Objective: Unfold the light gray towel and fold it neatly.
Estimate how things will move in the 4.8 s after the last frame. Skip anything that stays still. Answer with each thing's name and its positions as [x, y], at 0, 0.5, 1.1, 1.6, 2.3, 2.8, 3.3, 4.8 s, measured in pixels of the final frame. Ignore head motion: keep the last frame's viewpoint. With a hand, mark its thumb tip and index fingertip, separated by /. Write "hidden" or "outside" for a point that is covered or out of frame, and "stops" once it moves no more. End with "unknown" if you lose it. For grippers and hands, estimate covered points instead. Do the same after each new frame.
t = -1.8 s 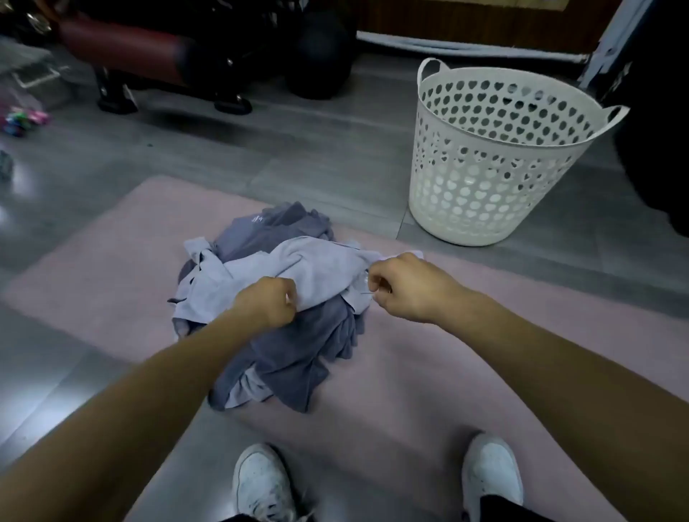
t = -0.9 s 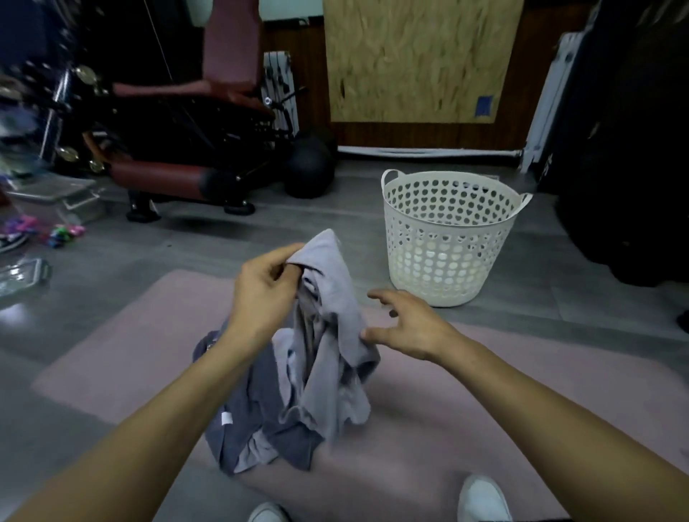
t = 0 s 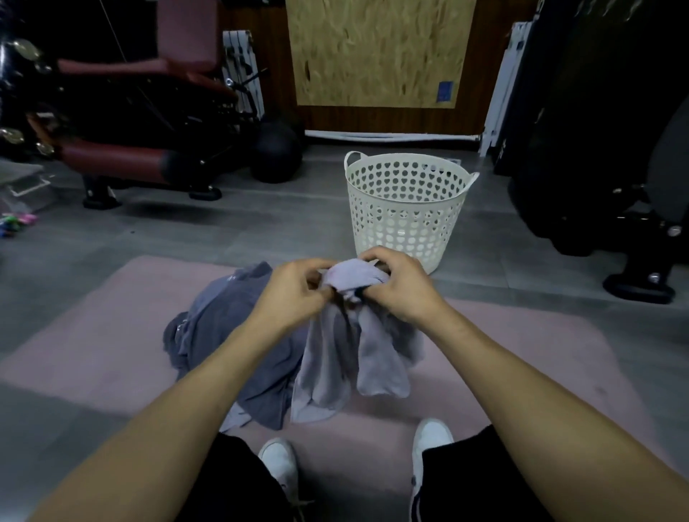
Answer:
light gray towel: [350, 334] [360, 339] [345, 351] [347, 357] [348, 348] [368, 390] [354, 405] [375, 343]
left hand: [334, 284]/[348, 261] [346, 330]/[334, 274] [310, 301]/[319, 295] [346, 277]/[349, 276] [319, 298]/[316, 294] [343, 334]/[339, 335] [318, 434]/[302, 389] [353, 280]/[357, 279]
right hand: [362, 288]/[355, 266] [395, 278]/[379, 276] [395, 294]/[400, 302] [375, 305]/[383, 301] [384, 283]/[374, 282] [417, 313]/[425, 316] [392, 392]/[390, 389] [383, 305]/[385, 300]

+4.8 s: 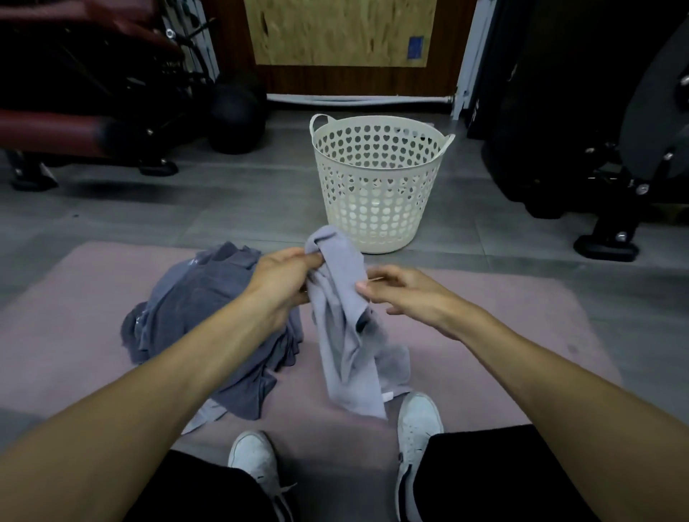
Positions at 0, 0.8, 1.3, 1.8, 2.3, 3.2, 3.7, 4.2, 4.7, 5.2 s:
light gray towel: [350, 328] [351, 365] [338, 351] [340, 341] [340, 344] [327, 330] [332, 338] [344, 338] [361, 290] [506, 104]
left hand: [321, 260]/[326, 258] [335, 260]/[342, 270] [332, 251]/[337, 260] [311, 265]/[309, 258] [303, 239]/[313, 237] [294, 240]/[290, 236] [281, 258]/[281, 283] [285, 250]/[291, 266] [306, 124]/[319, 126] outside
right hand: [357, 287]/[359, 279] [387, 299]/[377, 299] [373, 294]/[378, 286] [375, 257]/[361, 261] [361, 323]/[374, 326] [362, 319]/[368, 296] [399, 263]/[391, 268] [412, 258]/[404, 263] [498, 110]/[487, 126] unknown

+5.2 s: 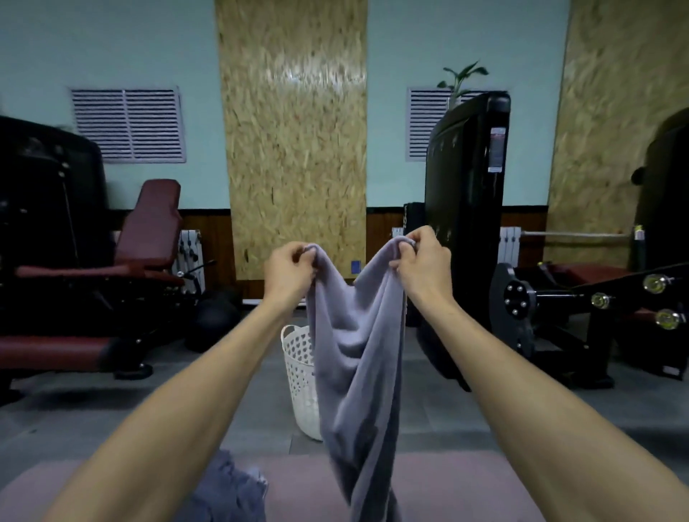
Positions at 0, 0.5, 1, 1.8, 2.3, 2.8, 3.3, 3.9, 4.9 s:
light gray towel: [358, 377] [381, 372] [377, 338] [382, 371] outside outside outside outside outside
left hand: [311, 250]/[322, 254] [321, 207]/[332, 209] [324, 228]/[331, 229] [326, 285]/[333, 286] [343, 392]/[349, 398] [345, 496]/[342, 500] [330, 509]/[328, 509] [323, 509]/[322, 508] [322, 506]/[317, 503]
right hand: [404, 241]/[404, 244] [435, 195]/[432, 204] [415, 227]/[415, 231] [440, 285]/[438, 288] [441, 384]/[440, 393] [419, 476]/[421, 481] [384, 494]/[384, 506] [370, 511]/[375, 516] [369, 515]/[372, 520]

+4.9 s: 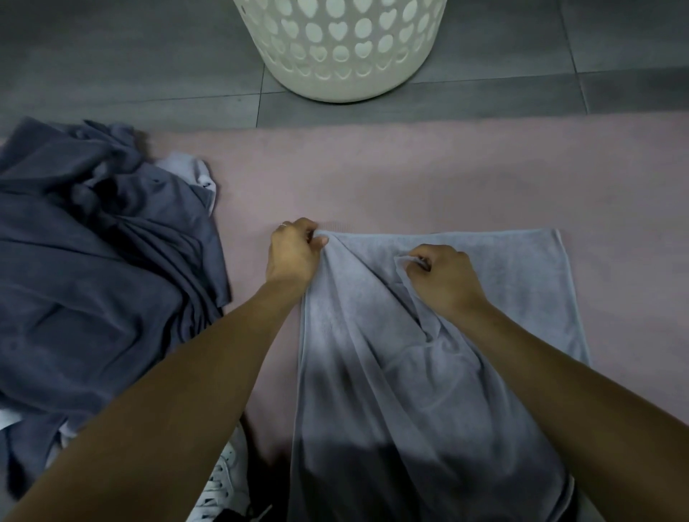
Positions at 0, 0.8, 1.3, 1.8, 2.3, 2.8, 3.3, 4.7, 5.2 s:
light gray towel: [425, 377] [449, 385] [437, 391] [431, 388] [427, 390] [471, 337] [545, 469] [415, 354] [411, 388]
left hand: [322, 234]/[313, 225] [477, 266]/[469, 269] [470, 280]/[467, 285] [463, 279]/[458, 285] [435, 261]/[438, 273] unknown
right hand: [415, 260]/[422, 279] [550, 244]/[550, 254] [558, 236]/[550, 242] [560, 236]/[559, 234] [551, 249]/[554, 256] unknown

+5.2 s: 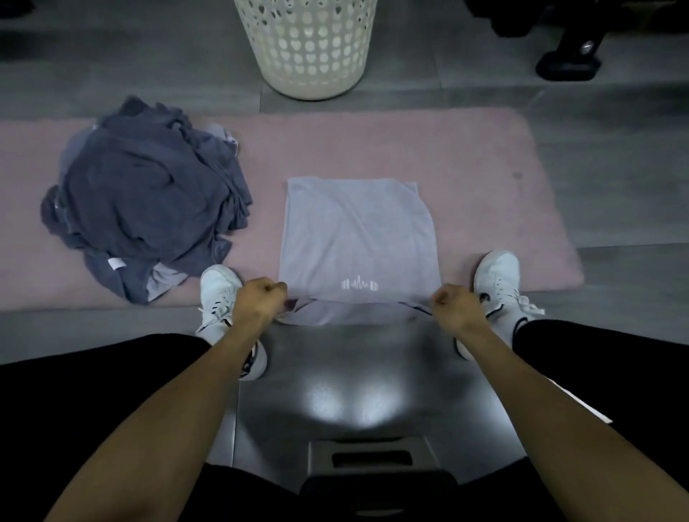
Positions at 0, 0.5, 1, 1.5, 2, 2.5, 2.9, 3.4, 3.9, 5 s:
light gray towel: [358, 250] [359, 267] [359, 267] [364, 260] [362, 252] [359, 250] [358, 243] [360, 251] [356, 241] [364, 245]
left hand: [279, 287]/[282, 298] [352, 228]/[358, 231] [378, 220]/[382, 188] [375, 221]/[382, 187] [370, 196]/[373, 185] [293, 186]/[291, 188] [288, 183]/[286, 179] [281, 189]/[284, 185] [328, 220]/[336, 219] [421, 314]/[422, 311]
right hand: [440, 304]/[434, 306] [447, 217]/[441, 222] [433, 185]/[433, 190] [432, 180]/[431, 183] [400, 176]/[397, 175] [343, 188]/[342, 189] [342, 191]/[341, 192] [347, 198]/[344, 189] [383, 230]/[384, 231] [435, 328]/[434, 324]

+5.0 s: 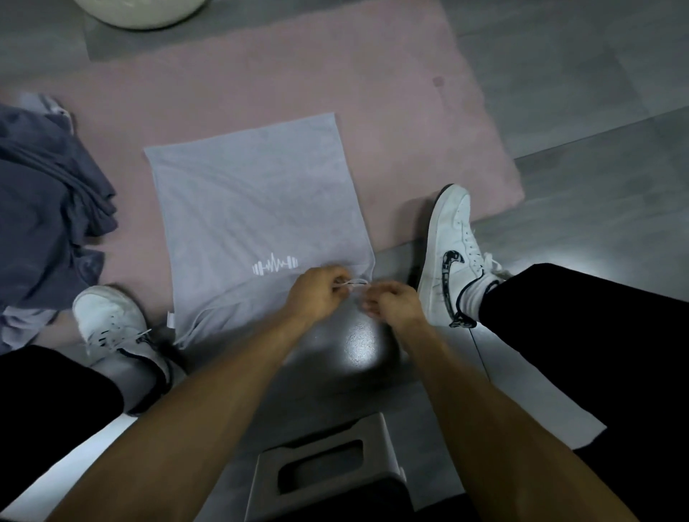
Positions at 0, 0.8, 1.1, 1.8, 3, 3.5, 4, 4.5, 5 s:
light gray towel: [262, 221] [259, 226] [261, 230] [252, 222] [225, 227] [160, 210] [186, 306] outside [214, 253]
left hand: [348, 288]/[350, 283] [352, 293]/[357, 282] [352, 295]/[357, 286] [246, 320]/[257, 317] [158, 314]/[171, 307] [6, 198]/[10, 196] outside outside [60, 289]/[62, 294]
right hand: [367, 300]/[365, 295] [364, 294]/[369, 285] [363, 297]/[359, 284] [305, 313]/[301, 297] [280, 266]/[287, 265] [273, 116]/[265, 111] outside outside [353, 248]/[355, 241]

